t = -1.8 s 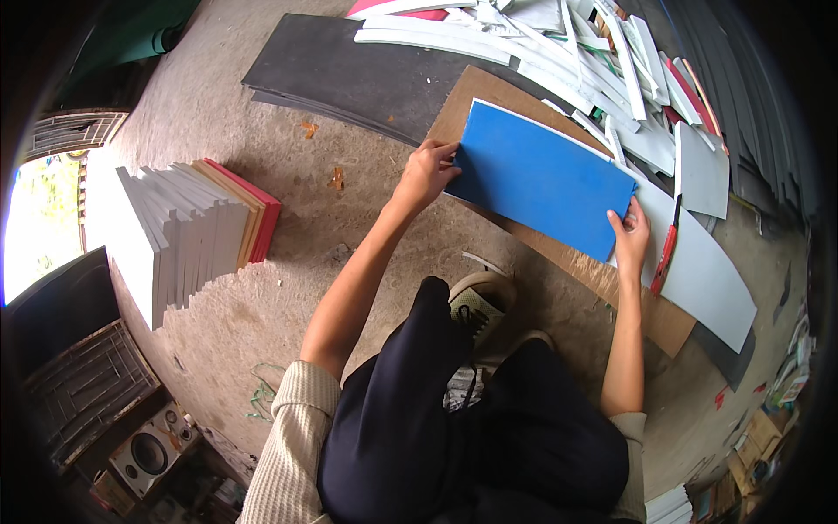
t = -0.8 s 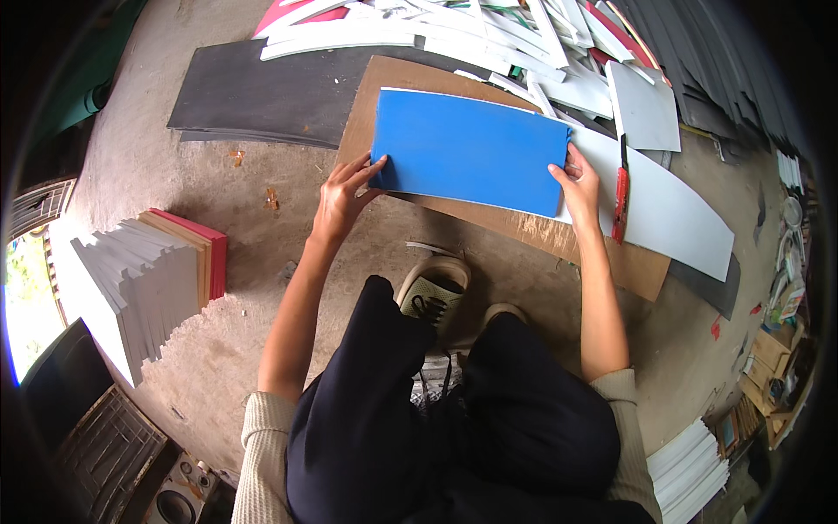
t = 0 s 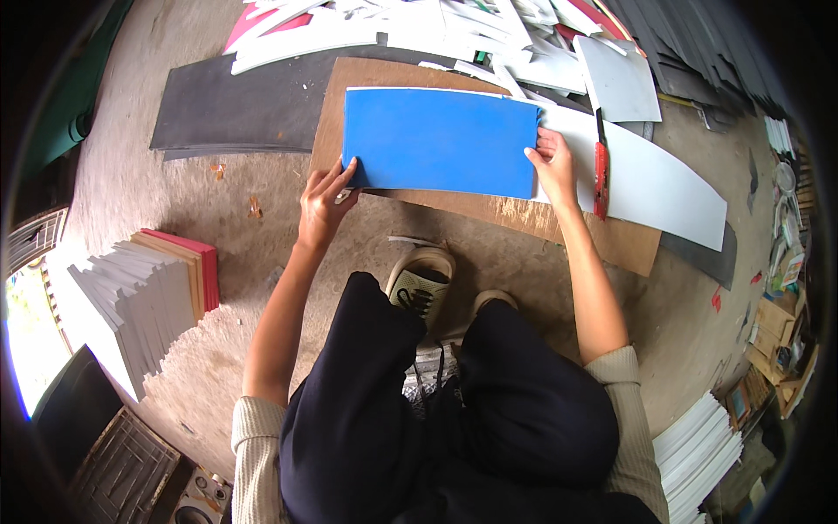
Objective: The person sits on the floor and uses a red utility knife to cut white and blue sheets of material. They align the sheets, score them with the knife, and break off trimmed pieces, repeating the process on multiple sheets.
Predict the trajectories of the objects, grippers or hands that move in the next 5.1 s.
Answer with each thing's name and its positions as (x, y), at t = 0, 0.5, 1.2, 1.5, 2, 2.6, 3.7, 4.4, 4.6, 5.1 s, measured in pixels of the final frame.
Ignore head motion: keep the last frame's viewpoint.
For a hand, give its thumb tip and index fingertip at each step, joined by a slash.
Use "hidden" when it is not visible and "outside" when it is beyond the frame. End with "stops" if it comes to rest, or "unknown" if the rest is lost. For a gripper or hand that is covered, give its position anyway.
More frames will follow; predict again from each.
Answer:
blue rectangular sheet: (440, 141) (426, 140) (427, 144) (427, 146) (421, 146) (426, 140) (424, 140) (390, 130) (306, 116) (300, 118)
red utility knife: (601, 166) (598, 148) (546, 141) (545, 132) (537, 146) (533, 241) (527, 237) (556, 148) (553, 148) (540, 141)
left hand: (356, 193)/(356, 160) (495, 213)/(505, 134) unknown
right hand: (526, 151)/(539, 131) (586, 164)/(607, 148) (543, 147)/(553, 144) (538, 138)/(547, 136) (527, 155)/(536, 152) (525, 243)/(536, 238) (513, 246)/(523, 243) (547, 156)/(553, 153) (546, 158)/(552, 153) (535, 153)/(542, 148)

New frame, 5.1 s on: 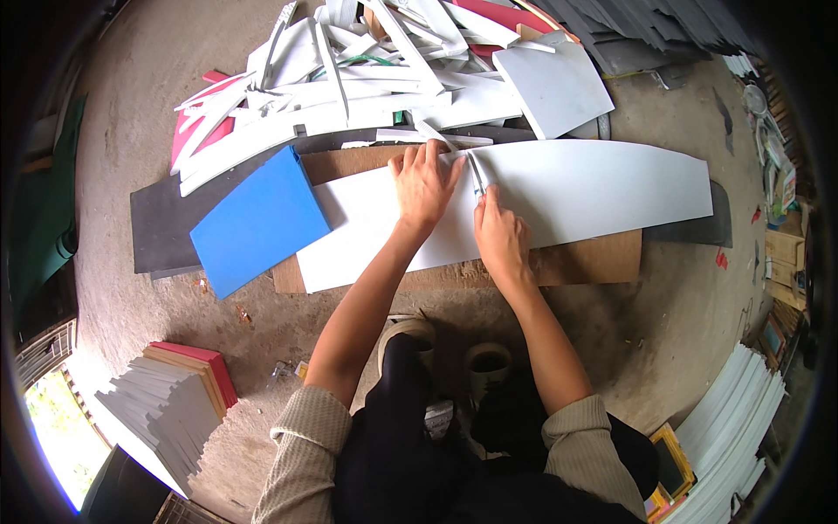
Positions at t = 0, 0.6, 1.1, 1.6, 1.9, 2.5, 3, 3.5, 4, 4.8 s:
red utility knife: (482, 191) (478, 184) (488, 240) (498, 289) (557, 281) (523, 246) (519, 242) (500, 238) (501, 239) (483, 254)
long white foam sheet: (563, 191) (563, 191) (563, 191) (563, 191) (609, 214) (620, 229) (609, 227) (601, 222) (605, 212) (585, 222)
left hand: (461, 159)/(442, 150) (465, 159)/(444, 154) (465, 158)/(444, 154) (468, 182)/(447, 157) (491, 177)/(477, 148) (511, 219)/(501, 195) (515, 221)/(501, 198) (507, 223)/(502, 201) (513, 220)/(506, 198) (514, 236)/(509, 211)
right hand: (480, 203)/(488, 193) (474, 196)/(485, 187) (482, 258)/(493, 246) (497, 305)/(505, 300) (555, 294)/(557, 294) (515, 259)/(531, 244) (511, 252)/(521, 248) (505, 237)/(511, 232) (512, 237)/(514, 232) (482, 260)/(491, 254)

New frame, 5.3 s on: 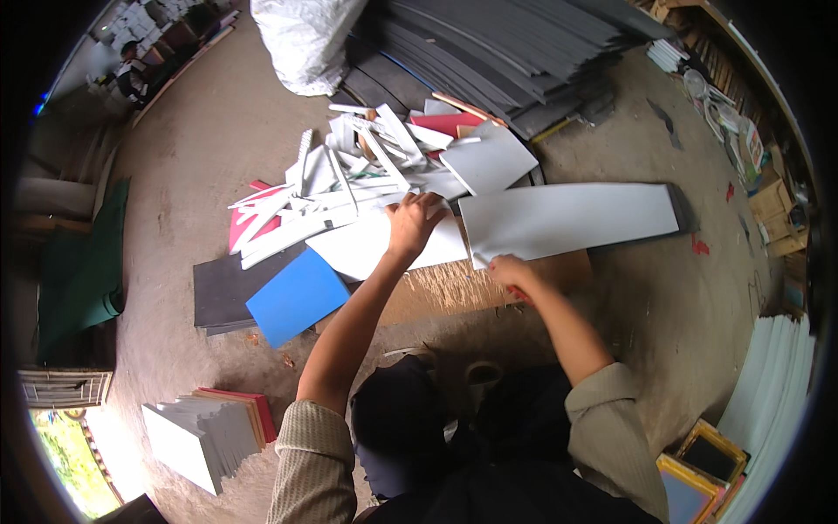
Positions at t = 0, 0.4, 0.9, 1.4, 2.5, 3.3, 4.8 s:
blue rectangular sheet: (297, 297) (297, 297) (297, 297) (297, 297) (297, 297) (247, 291) (366, 286)
red utility knife: (500, 274) (517, 206) (490, 210) (442, 224) hidden (427, 268) (427, 268)
white rectangular foam piece: (382, 240) (422, 214) (403, 242) (310, 251) (368, 283) (372, 287) hidden
left hand: (444, 213)/(436, 201) (363, 163)/(356, 159) (351, 258)/(340, 230) (214, 278)/(224, 274) (288, 332)/(288, 338) (246, 320)/(240, 327) (308, 326)/(302, 311)
right hand: (489, 267)/(494, 268) (491, 174)/(503, 181) (467, 172)/(480, 169) (425, 200)/(434, 197) (418, 254)/(416, 251) (424, 268)/(430, 259) (423, 285)/(430, 260)

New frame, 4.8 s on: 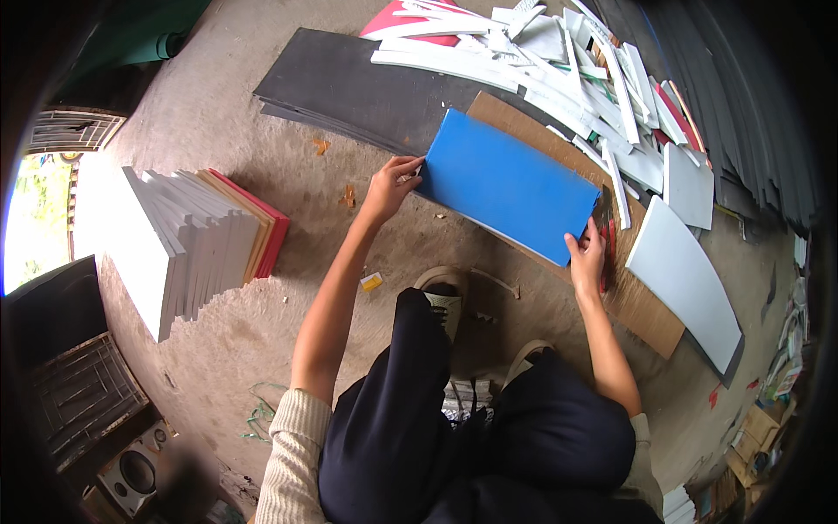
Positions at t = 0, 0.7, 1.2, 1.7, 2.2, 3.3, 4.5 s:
blue rectangular sheet: (509, 185) (505, 187) (505, 187) (507, 187) (501, 184) (495, 176) (495, 177)
red utility knife: (608, 242) (608, 242) (608, 242) (608, 242) (608, 242) (609, 232) (557, 132)
left hand: (419, 179)/(423, 157) (419, 184)/(422, 159) (419, 200)/(432, 168) (418, 200)/(430, 170) (427, 185)/(402, 165) (460, 144)/(442, 131) (508, 229)/(513, 148)
right hand: (566, 235)/(587, 218) (564, 235)/(586, 217) (563, 235)/(584, 216) (562, 237)/(583, 214) (557, 234)/(582, 217) (592, 259)/(612, 239) (550, 143)/(557, 145)

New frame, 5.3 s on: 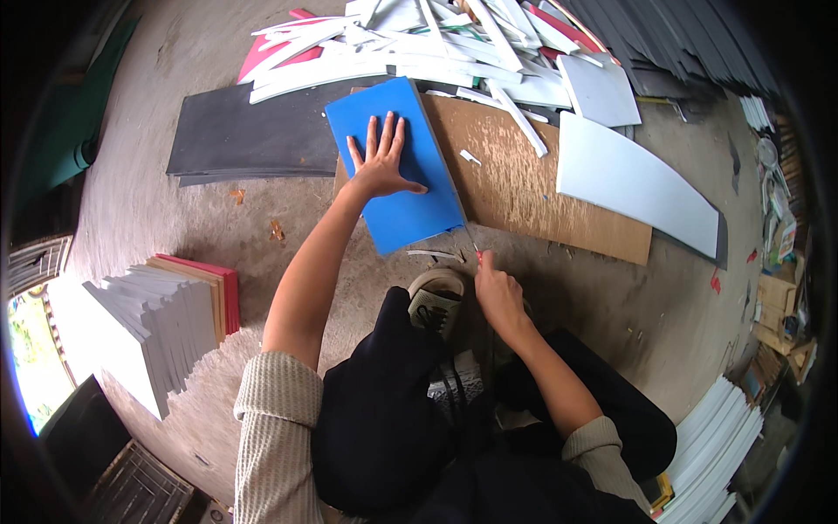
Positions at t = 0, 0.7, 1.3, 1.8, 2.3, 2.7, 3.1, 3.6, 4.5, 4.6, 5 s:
blue rectangular sheet: (395, 165) (396, 169) (395, 166) (393, 167) (394, 166) (395, 166) (394, 164) (398, 162) (333, 205) stops
red utility knife: (478, 255) (424, 98) (466, 211) (467, 165) (421, 93) (463, 202) (498, 222) (460, 138) (566, 75) (569, 78) (585, 108)
white rectangular foam piece: hidden hidden hidden hidden hidden hidden hidden hidden (455, 82) (457, 91) (478, 146)
right hand: (480, 268)/(488, 263) (426, 106)/(439, 100) (469, 215)/(476, 219) (471, 182)/(481, 172) (422, 98)/(432, 96) (467, 209)/(473, 208) (485, 232)/(498, 233) (443, 142)/(454, 137) (536, 79)/(555, 68) (543, 80)/(560, 70) (576, 121)/(585, 111)

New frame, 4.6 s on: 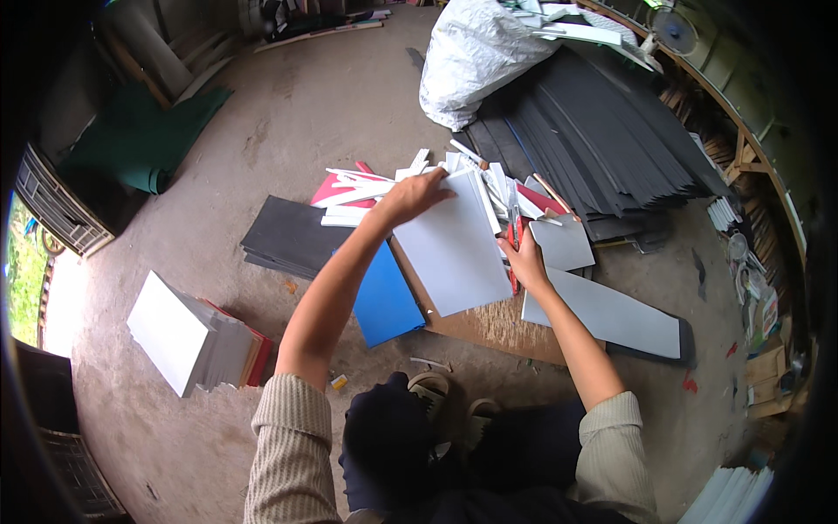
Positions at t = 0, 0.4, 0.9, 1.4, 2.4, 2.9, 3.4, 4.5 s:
red utility knife: (515, 236) (520, 251) (515, 253) (512, 256) (515, 271) (508, 284) (507, 305) (498, 317)
white rectangular foam piece: (453, 245) (462, 278) (462, 274) (461, 273) (464, 282) (465, 280) (458, 273) (457, 272)
left hand: (452, 196)/(443, 175) (481, 242)/(478, 226) (490, 234)/(490, 218) (489, 236)/(489, 224) (492, 251)/(493, 233) (507, 252)/(501, 233) (506, 253)/(498, 244) (508, 264)/(501, 254)
right hand: (501, 239)/(512, 232) (516, 260)/(525, 254) (512, 263)/(520, 261) (512, 266)/(519, 265) (513, 279)/(518, 278) (503, 279)/(505, 281) (501, 285)/(504, 287) (492, 300)/(496, 301)

